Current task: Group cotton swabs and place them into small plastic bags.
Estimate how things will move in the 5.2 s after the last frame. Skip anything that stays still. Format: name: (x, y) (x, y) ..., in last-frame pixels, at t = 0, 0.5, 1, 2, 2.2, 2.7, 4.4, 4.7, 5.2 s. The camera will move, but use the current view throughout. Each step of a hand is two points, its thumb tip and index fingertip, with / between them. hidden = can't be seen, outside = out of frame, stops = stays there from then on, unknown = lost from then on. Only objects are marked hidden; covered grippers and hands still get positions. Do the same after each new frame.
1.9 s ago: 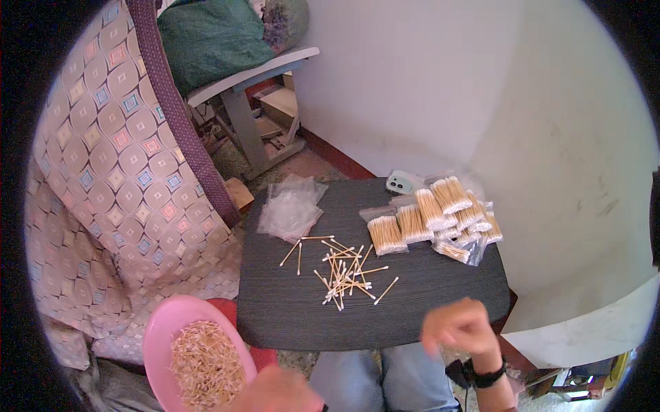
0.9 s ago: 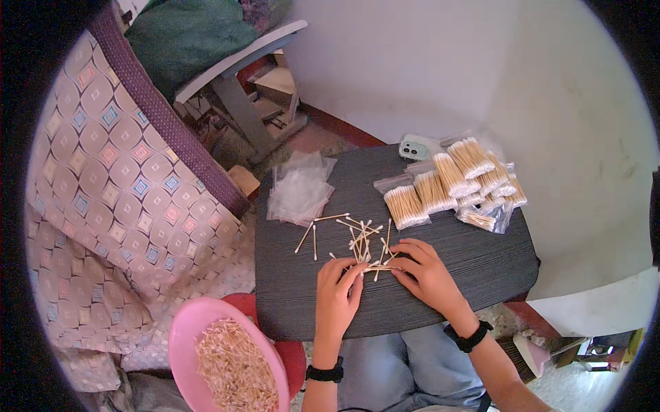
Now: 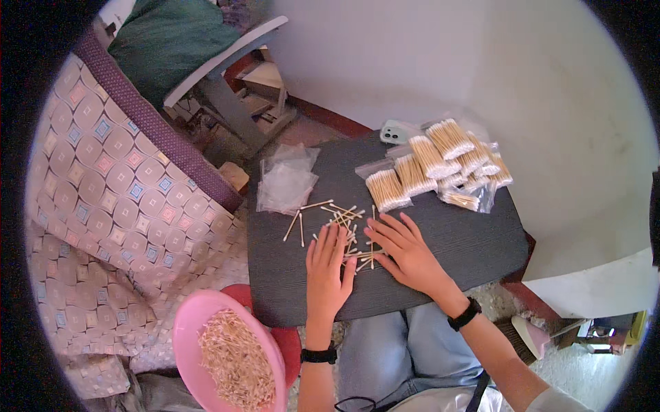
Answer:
small bunch of cotton swabs: hidden hidden hidden (371, 258) (372, 266) (374, 266) (381, 267) (382, 265) (387, 266)
pile of loose cotton swabs: (349, 230) (347, 231) (348, 228) (339, 222) (339, 222) (336, 223) (331, 234) (332, 239) (332, 239)
left hand: (355, 259)/(345, 230) (346, 256)/(337, 231) (358, 266)/(359, 248) (349, 259)/(346, 243) (356, 261)/(347, 239) (354, 257)/(341, 235) (352, 274)/(349, 253) (384, 306)/(369, 276) (390, 307)/(372, 277)
right hand: (377, 256)/(369, 234) (384, 251)/(378, 235) (386, 253)/(382, 245) (383, 256)/(378, 245) (376, 269)/(371, 258) (378, 264)/(381, 258) (374, 304)/(368, 268) (398, 287)/(394, 253) (393, 287)/(388, 255)

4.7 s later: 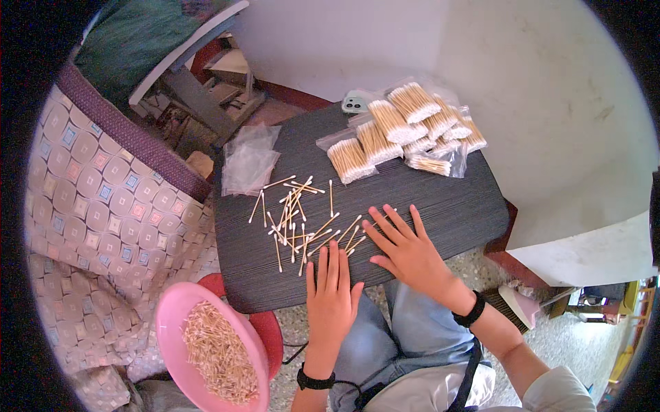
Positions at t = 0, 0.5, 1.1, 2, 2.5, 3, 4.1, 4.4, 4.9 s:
small bunch of cotton swabs: (354, 239) (358, 239) (364, 245) (366, 248) (369, 253) (367, 255) (372, 251) stops
left hand: (360, 282)/(341, 252) (366, 283)/(344, 252) (356, 256)/(328, 229) (328, 244)/(326, 216) (330, 245)/(333, 217) (330, 247)/(330, 220) (336, 254)/(325, 235) (365, 255)/(360, 230) (348, 256)/(338, 231)
right hand: (373, 261)/(365, 225) (367, 262)/(358, 227) (371, 270)/(358, 240) (385, 265)/(365, 245) (380, 263)/(366, 245) (375, 251)/(364, 229) (386, 238)/(384, 229) (384, 238)/(383, 229) (383, 240)/(380, 225)

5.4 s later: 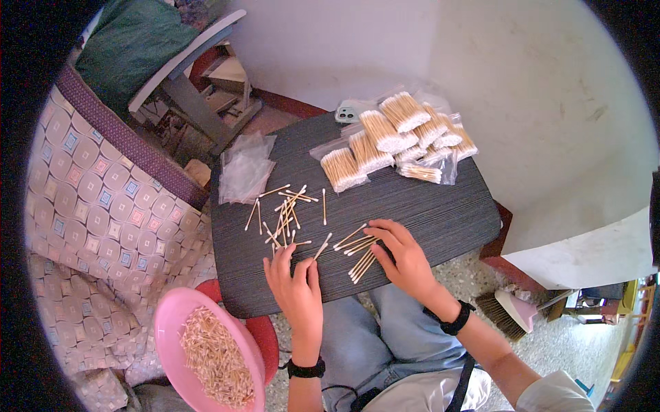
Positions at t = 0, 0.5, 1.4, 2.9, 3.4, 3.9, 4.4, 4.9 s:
small bunch of cotton swabs: (361, 254) (360, 252) (355, 258) (351, 256) (348, 257) (353, 256) stops
left hand: (313, 264)/(307, 260) (334, 241)/(331, 239) (330, 238)/(330, 223) (309, 237)/(316, 215) (305, 246)/(299, 220) (305, 237)/(310, 211) (358, 266)/(341, 230) (352, 268)/(348, 248)
right hand: (373, 249)/(369, 230) (376, 246)/(371, 228) (356, 249)/(344, 228) (360, 235)/(351, 222) (350, 242)/(343, 231) (353, 233)/(345, 223) (370, 268)/(355, 226) (371, 265)/(356, 245)

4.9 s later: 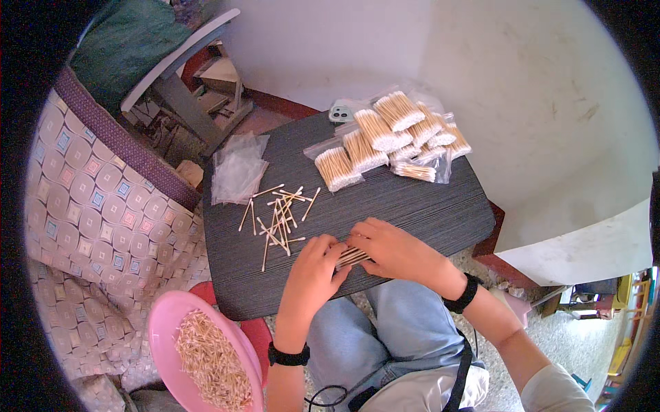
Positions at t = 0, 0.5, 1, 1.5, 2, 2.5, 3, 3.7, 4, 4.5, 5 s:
partly filled clear plastic bag of swabs: (422, 170) (422, 170) (422, 170) (422, 170) (422, 170) (422, 170) (422, 170) (380, 214) (356, 232) (377, 220) (380, 224)
small bunch of cotton swabs: (353, 255) (349, 253) (348, 250) (353, 265) (368, 258) (387, 267) (447, 182) (399, 203) (383, 225) (413, 223) (413, 245)
left hand: (347, 268)/(342, 248) (343, 260)/(339, 252) (339, 255)/(336, 251) (357, 269)/(353, 255) (352, 263)/(359, 252) (378, 267)/(383, 261) (380, 263)/(385, 256) (367, 272)/(372, 264) (383, 253)/(377, 239) (401, 244)/(396, 236) (391, 241)/(388, 236)
right hand: (366, 264)/(350, 244) (361, 255)/(357, 250) (357, 252)/(358, 244) (359, 267)/(357, 261) (369, 261)/(362, 253) (397, 277)/(394, 264) (449, 198)/(449, 194) (405, 211)/(403, 212) (387, 238)/(383, 235) (415, 233)/(404, 230) (422, 248)/(422, 241)

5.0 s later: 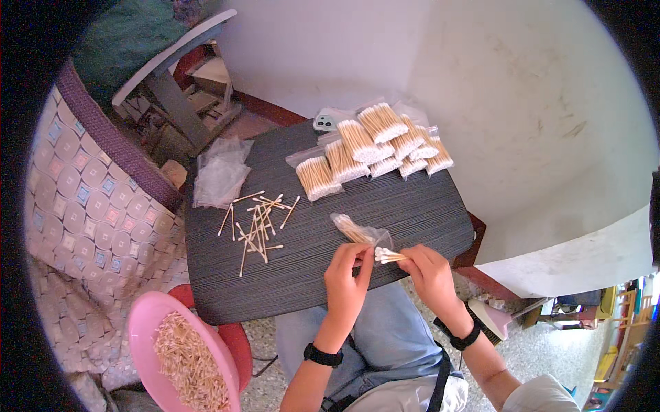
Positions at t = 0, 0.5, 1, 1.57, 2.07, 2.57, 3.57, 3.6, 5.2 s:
partly filled clear plastic bag of swabs: (360, 234) (359, 230) (364, 245) (355, 248) (351, 248) (344, 245) stops
small bunch of cotton swabs: (393, 256) (386, 244) (378, 238) (376, 245) (368, 246) (357, 243) hidden hidden hidden
left hand: (371, 251)/(368, 247) (375, 255)/(373, 250) (355, 242)/(352, 219) (346, 243)/(344, 236) (347, 243)/(345, 238) (339, 239)/(339, 236) (335, 236)/(334, 232) (335, 236)/(333, 232) (325, 234)/(328, 226)
right hand: (401, 260)/(402, 253) (397, 253)/(401, 252) (391, 246)/(392, 244) (392, 252)/(391, 247) (384, 254)/(384, 250) (370, 246)/(373, 238) (358, 244)/(356, 234) (358, 243)/(356, 234) (363, 236)/(367, 235)

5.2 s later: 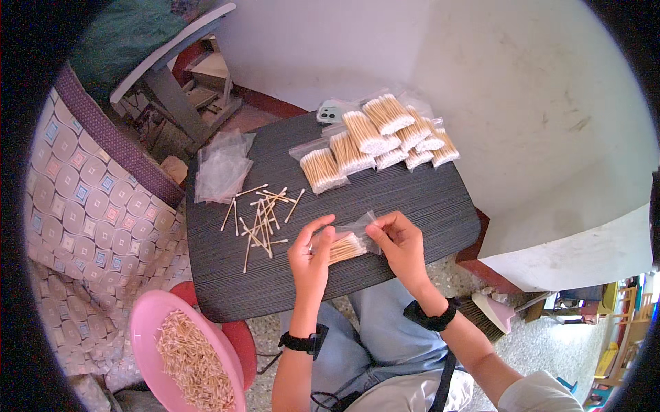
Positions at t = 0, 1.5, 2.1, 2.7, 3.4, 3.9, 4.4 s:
partly filled clear plastic bag of swabs: (344, 241) (402, 192) stops
pile of loose cotton swabs: (263, 217) (263, 217) (266, 213) (293, 229) (305, 229) (309, 237) (311, 239)
left hand: (330, 227)/(332, 220) (308, 221)/(323, 214) (283, 241)/(265, 217) (324, 282)/(313, 247) (335, 276)/(322, 243) (309, 277)/(309, 253) (316, 286)/(321, 263)
right hand: (368, 229)/(372, 228) (425, 205)/(428, 202) (430, 203)/(448, 187) (371, 246)/(375, 209) (354, 263)/(349, 256) (349, 258)/(339, 238) (350, 276)/(337, 261)

